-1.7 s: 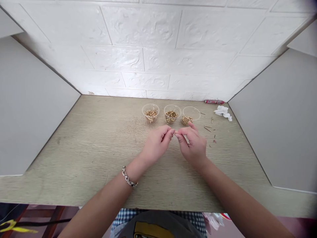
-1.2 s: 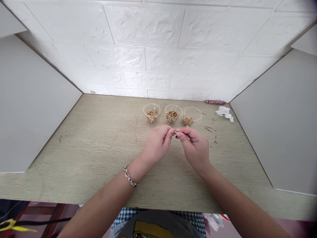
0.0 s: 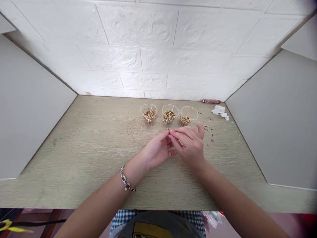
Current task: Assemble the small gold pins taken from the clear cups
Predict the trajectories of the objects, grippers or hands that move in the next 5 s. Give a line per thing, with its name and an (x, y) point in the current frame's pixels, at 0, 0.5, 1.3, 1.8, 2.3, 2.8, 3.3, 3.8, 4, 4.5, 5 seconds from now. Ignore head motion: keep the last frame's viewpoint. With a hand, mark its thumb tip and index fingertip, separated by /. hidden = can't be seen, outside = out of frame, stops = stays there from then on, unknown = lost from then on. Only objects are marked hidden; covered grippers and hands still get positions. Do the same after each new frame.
small gold pin: (169, 131) (171, 129) (173, 133) (176, 134) (177, 135) (176, 134) (176, 134) (175, 135) (175, 136) (175, 136) (172, 136)
left hand: (170, 130)/(177, 134) (163, 126)/(174, 136) (173, 132)/(172, 141) (174, 131)/(173, 145) (175, 132)/(174, 146) (175, 134)/(175, 144) (174, 134)/(173, 146) (174, 134)/(171, 146) (173, 134)/(172, 146) (173, 135)/(171, 147) (170, 133)/(170, 146)
right hand: (172, 135)/(169, 135) (175, 132)/(174, 134) (176, 136)/(174, 137) (179, 135)/(177, 139) (179, 136)/(176, 141) (179, 136)/(177, 138) (179, 136)/(178, 138) (178, 136)/(175, 141) (177, 137)/(176, 141) (178, 138)/(174, 142) (175, 138)/(172, 140)

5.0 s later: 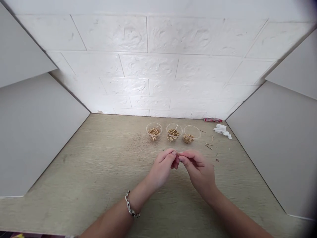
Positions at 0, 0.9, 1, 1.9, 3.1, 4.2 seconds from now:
small gold pin: (178, 155) (179, 155) (180, 154) (180, 155) (185, 157) (181, 153)
left hand: (176, 152)/(176, 165) (181, 156)/(176, 169) (182, 154)/(179, 169) (182, 153)/(176, 164) (186, 156)/(185, 166) (182, 153)/(181, 163)
right hand: (181, 157)/(178, 159) (180, 155)/(178, 158) (181, 154)/(180, 159) (182, 150)/(185, 164) (186, 154)/(188, 166) (181, 149)/(185, 161)

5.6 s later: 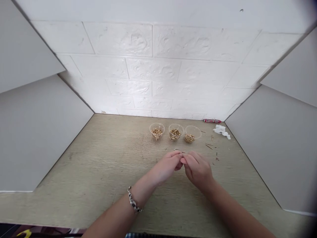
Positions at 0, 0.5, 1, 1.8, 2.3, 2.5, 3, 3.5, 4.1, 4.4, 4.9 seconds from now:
small gold pin: (181, 157) hidden hidden (174, 142) (178, 146) (178, 147) (179, 147) (180, 148) (179, 146) (176, 145) hidden
left hand: (184, 158)/(180, 163) (182, 154)/(180, 163) (173, 144)/(171, 155) (173, 143)/(171, 150) (178, 148)/(177, 156) (179, 147)/(179, 156) (180, 147)/(180, 158) (181, 147)/(181, 158) (181, 145)/(178, 153) (178, 144)/(176, 153) (178, 146)/(176, 156)
right hand: (183, 160)/(184, 167) (183, 150)/(185, 163) (193, 146)/(192, 154) (174, 130)/(176, 140) (177, 141)/(181, 153) (177, 143)/(181, 154) (179, 143)/(183, 154) (181, 146)/(182, 157) (180, 144)/(182, 154) (178, 145)/(182, 153) (179, 146)/(183, 155)

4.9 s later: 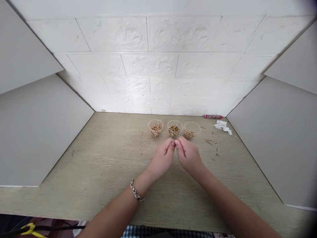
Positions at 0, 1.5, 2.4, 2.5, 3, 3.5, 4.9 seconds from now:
left hand: (175, 142)/(173, 151) (177, 143)/(180, 144) (175, 144)/(178, 146) (175, 144)/(177, 147) (175, 145)/(178, 147) (177, 144)/(179, 148) (174, 145)/(169, 152)
right hand: (176, 142)/(180, 151) (180, 138)/(178, 141) (179, 140)/(180, 146) (179, 140)/(180, 147) (178, 140)/(178, 146) (181, 140)/(178, 146) (178, 141)/(180, 154)

